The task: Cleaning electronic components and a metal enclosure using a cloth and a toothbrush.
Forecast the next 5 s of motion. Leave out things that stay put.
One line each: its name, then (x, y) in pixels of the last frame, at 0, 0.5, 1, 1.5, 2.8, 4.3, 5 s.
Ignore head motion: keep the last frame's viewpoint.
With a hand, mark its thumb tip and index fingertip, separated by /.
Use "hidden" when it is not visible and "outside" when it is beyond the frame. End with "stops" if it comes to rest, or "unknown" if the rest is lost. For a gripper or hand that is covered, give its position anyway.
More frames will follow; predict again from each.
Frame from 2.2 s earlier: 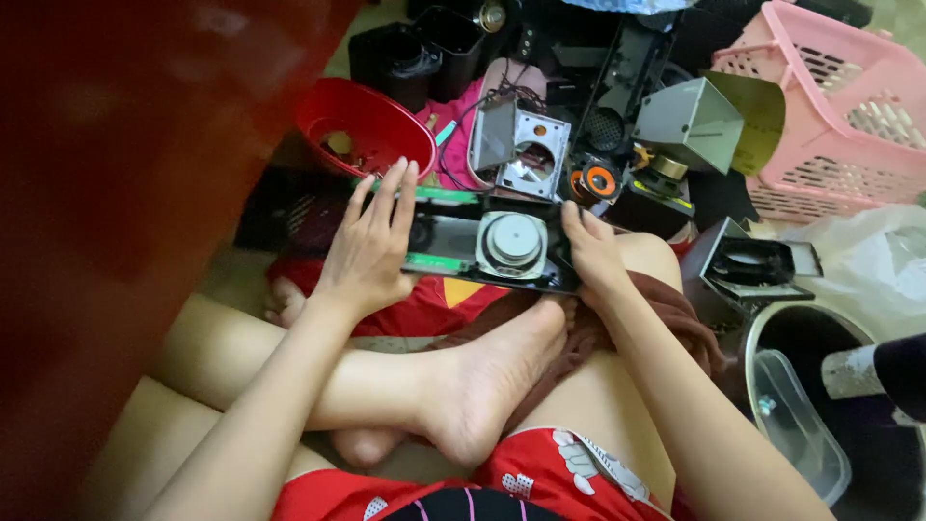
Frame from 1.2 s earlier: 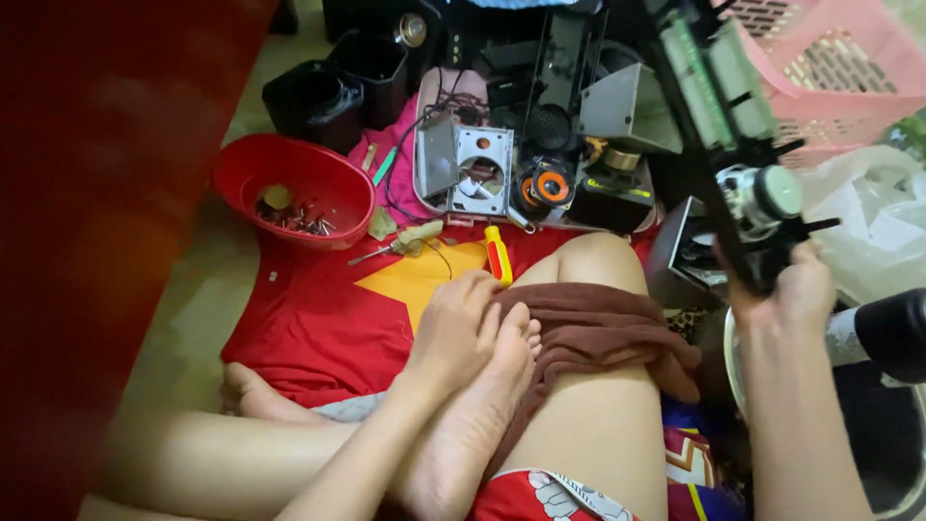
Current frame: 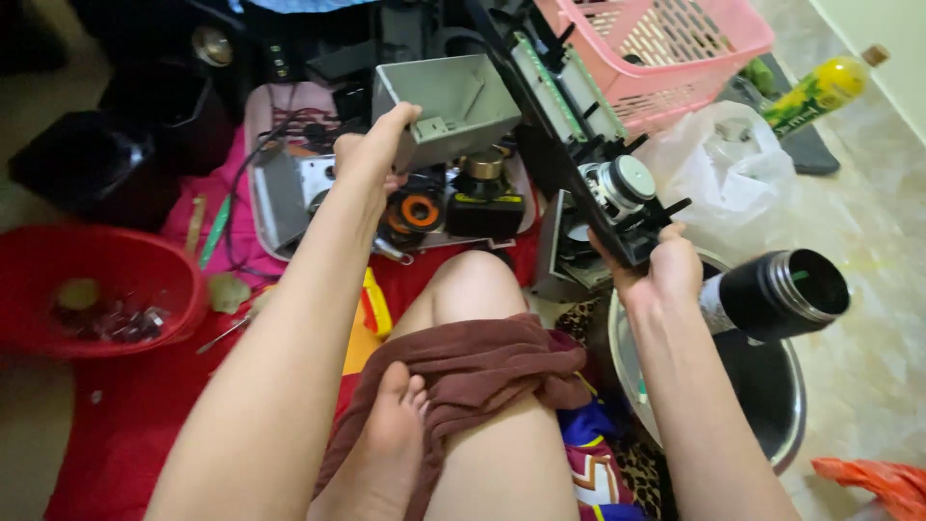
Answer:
long black speaker panel: (561, 104) (521, 123) (511, 134) (521, 192) stops
gray open box enclosure: (446, 110) (304, 288) (268, 422) (249, 416) (249, 461) stops
brown cloth: (470, 369) (470, 369) (470, 369) (470, 369) (516, 481) (385, 489) outside
left hand: (417, 120)/(381, 145) (250, 328)/(257, 343) (199, 483)/(227, 472) (186, 468)/(181, 478) outside/(466, 491) (261, 500)/(278, 440) outside
right hand: (681, 215)/(655, 219) (612, 191)/(592, 189) (586, 185)/(563, 175) (522, 241)/(527, 232) outside outside (659, 482)/(663, 476)

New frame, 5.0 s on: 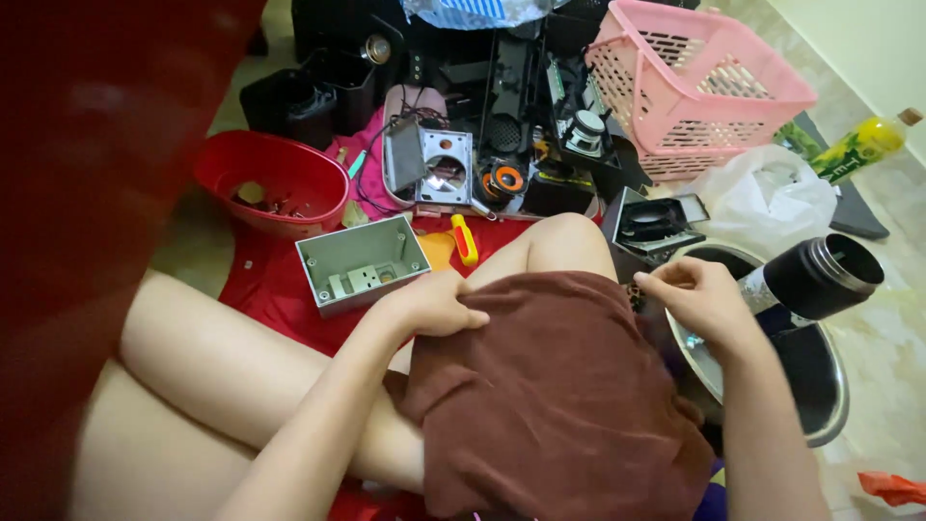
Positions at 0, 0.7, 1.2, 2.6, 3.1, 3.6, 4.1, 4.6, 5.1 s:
brown cloth: (557, 391) (550, 405) (506, 378) stops
teal and white toothbrush: (692, 342) (692, 342) (692, 342) (733, 245) (393, 237) (394, 246) (421, 240) (428, 236) (425, 231)
left hand: (472, 323)/(467, 318) (576, 335)/(544, 265) (598, 303)/(600, 282) (553, 282)/(542, 242) (355, 312)/(305, 223) (333, 311)/(323, 238) (299, 297)/(312, 260) (301, 157)/(326, 134) (318, 149)/(345, 132)
right hand: (645, 282)/(651, 291) (580, 327)/(581, 309) (729, 357)/(687, 336) (773, 227)/(742, 251) (411, 216)/(404, 228) (423, 204)/(405, 230) (448, 209)/(433, 231) stops

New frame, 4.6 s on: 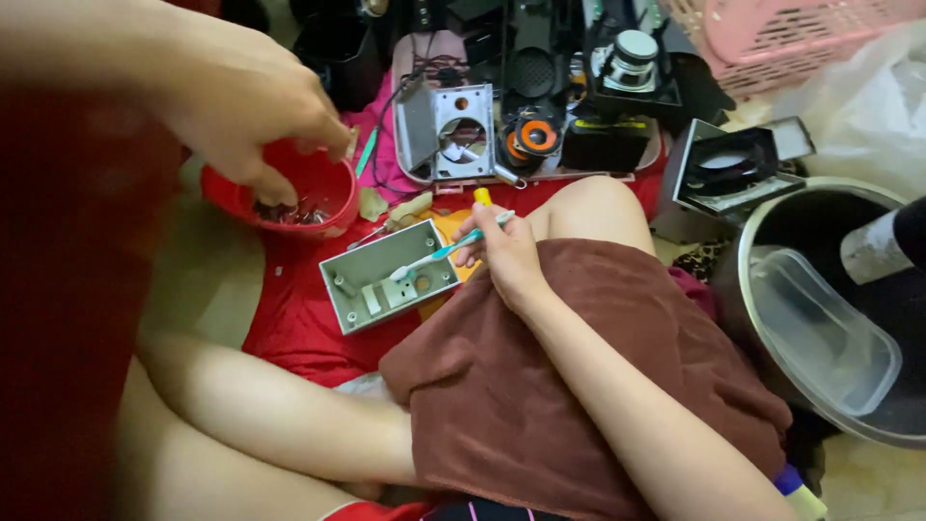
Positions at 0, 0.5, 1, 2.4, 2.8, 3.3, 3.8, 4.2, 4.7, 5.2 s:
gray open box enclosure: (389, 276) (389, 276) (389, 276) (389, 276) (389, 276) (389, 276) (389, 276) (389, 276) (395, 277) (406, 229)
teal and white toothbrush: (453, 247) (450, 242) (454, 249) (454, 241) (449, 244) (442, 252) (440, 243) (442, 253) (444, 240) (481, 194)
left hand: (273, 202)/(298, 157) (284, 196)/(317, 154) (331, 252)/(356, 220) (283, 269)/(295, 238) (320, 203)/(329, 167) (303, 231)/(304, 207) (345, 170)/(346, 144) (356, 254)/(351, 233) (382, 257)/(388, 238) (382, 190)/(383, 191)
right hand: (482, 206)/(466, 231) (482, 203)/(465, 225) (482, 206)/(468, 231) (487, 201)/(467, 227) (483, 204)/(465, 224) (478, 208)/(472, 222) (482, 206)/(469, 220) (470, 214)/(456, 228) (477, 207)/(461, 216) (524, 157)/(505, 169)

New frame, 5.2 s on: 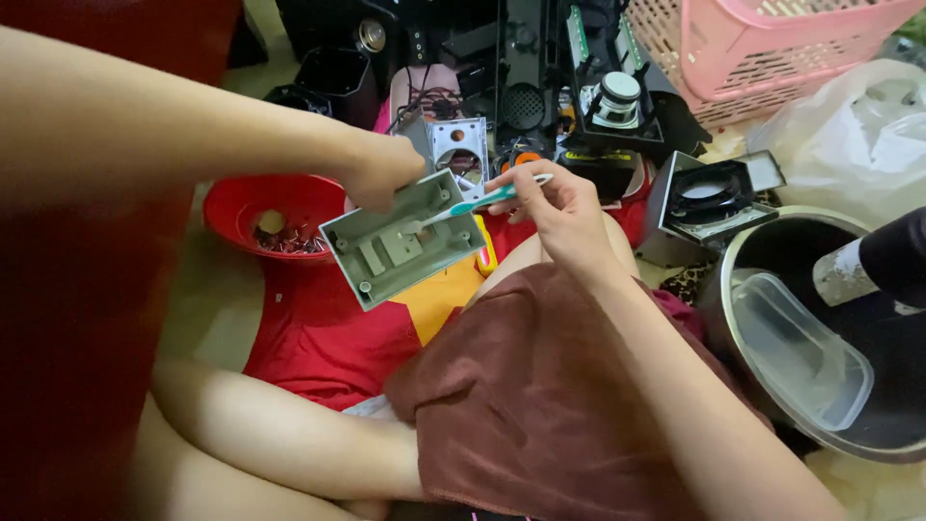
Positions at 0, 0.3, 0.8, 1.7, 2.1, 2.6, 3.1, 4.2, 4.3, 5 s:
gray open box enclosure: (404, 240) (402, 251) (422, 258) (421, 251) (419, 259) (421, 256) (423, 254) (418, 259) (414, 262) (401, 257)
teal and white toothbrush: (476, 204) (480, 203) (484, 223) (481, 231) (469, 248) (490, 225) (493, 223) (483, 227) (481, 228) (462, 246)
left hand: (380, 203)/(381, 204) (369, 234)/(355, 227) (383, 244)/(379, 242) (379, 238)/(377, 247) (381, 244)/(379, 249) (379, 244)/(377, 252) (381, 246)/(378, 246) (377, 244)/(379, 251) (375, 240)/(380, 251) (362, 240)/(363, 243)
right hand: (517, 169)/(498, 181) (527, 164)/(507, 178) (531, 183)/(510, 197) (514, 193)/(498, 209) (510, 199)/(491, 211) (535, 185)/(515, 196) (539, 182)/(521, 197) (524, 191)/(507, 202) (521, 194)/(502, 207) (504, 207)/(485, 216)

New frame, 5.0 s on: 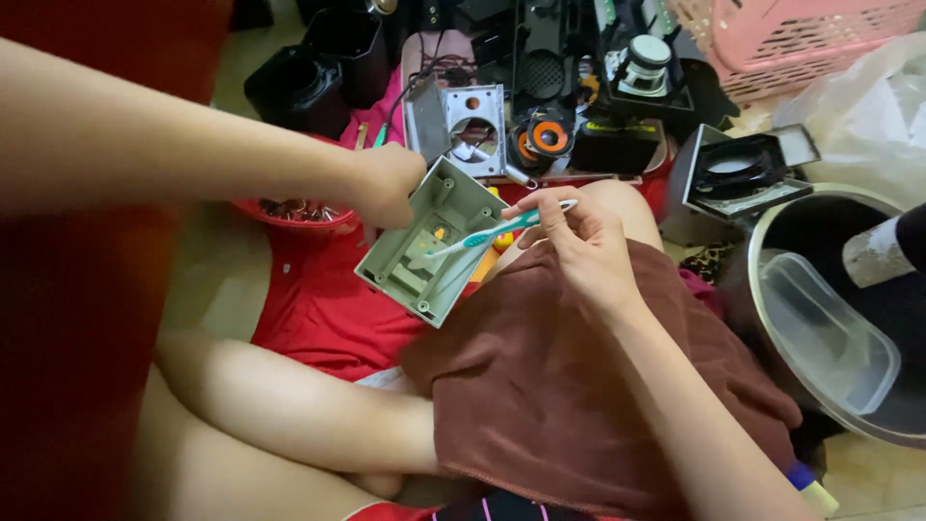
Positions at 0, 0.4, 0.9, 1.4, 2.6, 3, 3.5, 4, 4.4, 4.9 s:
gray open box enclosure: (433, 242) (393, 266) (373, 293) (363, 283) (368, 276) (372, 276) (373, 275) (386, 270) stops
teal and white toothbrush: (498, 230) (464, 252) (420, 279) (397, 275) (388, 265) (390, 260) (381, 270) (396, 265) (404, 263) (407, 268)
left hand: (390, 224)/(390, 227) (367, 235)/(368, 235) (347, 278)/(353, 267) (343, 287)/(278, 281) (304, 287)/(308, 284) (304, 284)/(309, 281) (304, 284)/(309, 281) (326, 278)/(328, 274) (338, 282)/(326, 278) (350, 288)/(320, 282)
right hand: (543, 191)/(521, 200) (500, 213)/(483, 222) (443, 233)/(433, 245) (416, 246)/(415, 238) (409, 234)/(402, 237) (412, 230)/(405, 235) (403, 246)/(396, 249) (421, 237)/(411, 242) (426, 227)/(421, 239) (425, 228)/(420, 246)

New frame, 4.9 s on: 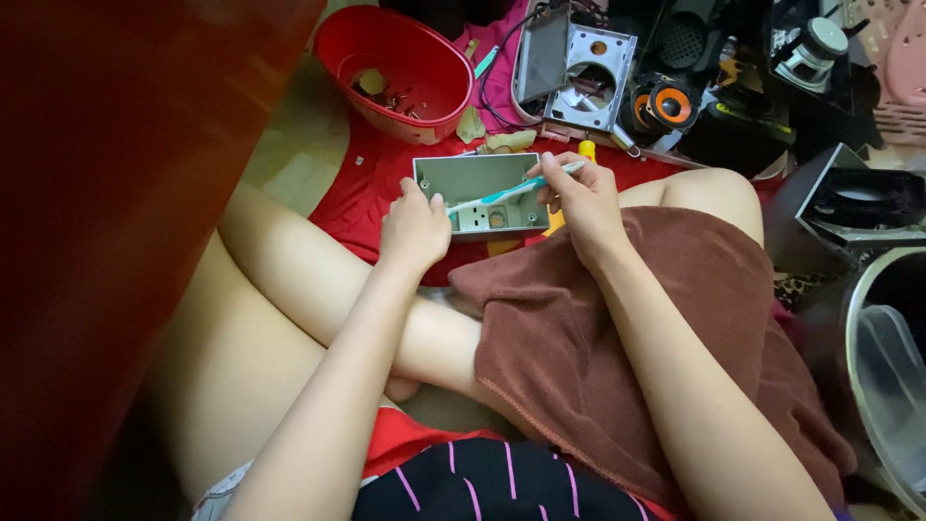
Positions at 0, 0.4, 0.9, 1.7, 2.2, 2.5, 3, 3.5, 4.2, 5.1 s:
left hand: (438, 200)/(405, 188) (438, 203)/(404, 188) (439, 203)/(405, 188) (430, 210)/(406, 187) stops

